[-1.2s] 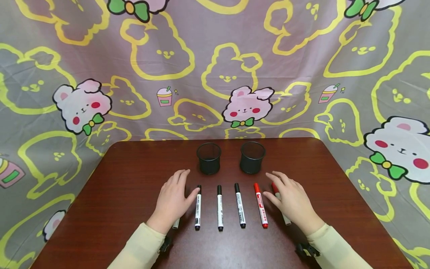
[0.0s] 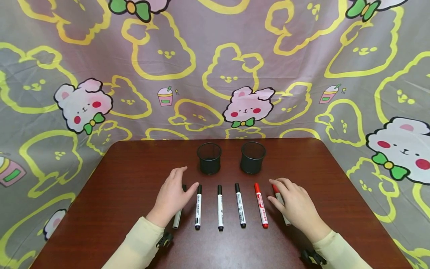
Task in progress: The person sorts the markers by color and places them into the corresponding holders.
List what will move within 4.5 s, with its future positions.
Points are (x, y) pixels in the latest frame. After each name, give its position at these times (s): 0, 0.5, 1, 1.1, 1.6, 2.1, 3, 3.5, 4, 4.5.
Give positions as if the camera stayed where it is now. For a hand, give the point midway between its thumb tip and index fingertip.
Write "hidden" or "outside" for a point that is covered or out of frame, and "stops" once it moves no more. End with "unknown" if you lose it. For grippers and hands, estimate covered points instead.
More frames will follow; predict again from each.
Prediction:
left hand: (192, 176) (192, 177) (192, 173) (192, 173) (194, 170) (198, 167) (202, 166) (205, 166) (206, 163) (206, 162)
right hand: (270, 190) (273, 193) (275, 197) (276, 198) (278, 201) (279, 203) (281, 211) (283, 215) (284, 218) (287, 222)

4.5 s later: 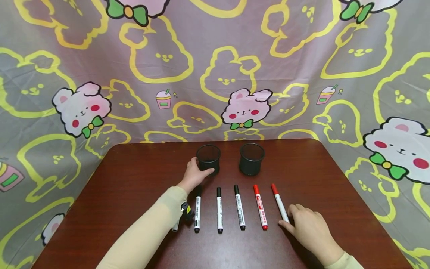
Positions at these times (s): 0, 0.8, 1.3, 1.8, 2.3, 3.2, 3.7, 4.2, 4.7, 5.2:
red-capped white marker: (280, 204) (280, 204) (280, 204) (280, 204) (281, 203) (283, 198) (284, 194) (283, 191) (281, 188) (281, 187)
right hand: (285, 223) (287, 226) (287, 226) (287, 225) (290, 223) (293, 214) (296, 207) (297, 200) (295, 193) (294, 188)

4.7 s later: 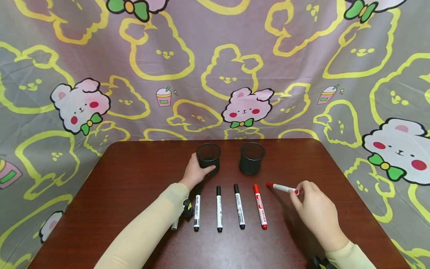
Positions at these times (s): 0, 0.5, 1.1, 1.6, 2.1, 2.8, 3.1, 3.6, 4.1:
right hand: (295, 193) (295, 188) (293, 185) (291, 182) (289, 180) (288, 180) (287, 180) stops

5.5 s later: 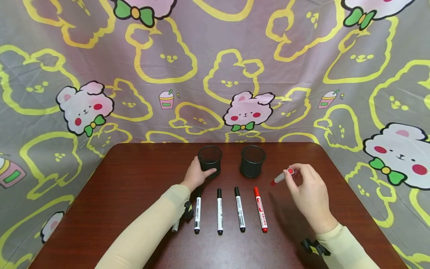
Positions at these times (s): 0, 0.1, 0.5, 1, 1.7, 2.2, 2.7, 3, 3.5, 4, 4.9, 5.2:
red-capped white marker: (281, 177) (280, 176) (274, 173) (267, 169) (253, 167) (245, 164) (240, 162) (238, 161) (238, 160) (237, 157) (232, 153) (230, 153)
right hand: (289, 172) (288, 171) (285, 168) (277, 164) (262, 165) (254, 163) (249, 160) (247, 160) (245, 158) (245, 155) (239, 150) (236, 149)

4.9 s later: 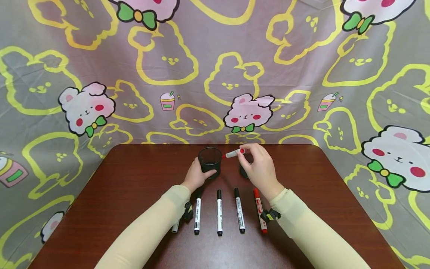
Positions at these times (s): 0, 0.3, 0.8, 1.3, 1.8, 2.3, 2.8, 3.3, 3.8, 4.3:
red-capped white marker: (232, 154) (230, 154) (226, 154) (222, 154) (220, 155) (219, 157) (217, 158) (216, 160) stops
right hand: (239, 151) (237, 150) (232, 151) (226, 150) (223, 151) (221, 152) (219, 153) (218, 155) stops

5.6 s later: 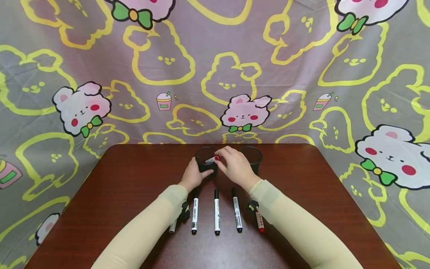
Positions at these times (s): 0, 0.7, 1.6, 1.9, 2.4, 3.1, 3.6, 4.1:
right hand: (215, 159) (223, 159) (232, 169) (236, 172) (241, 178) (247, 186) (250, 192) (253, 199)

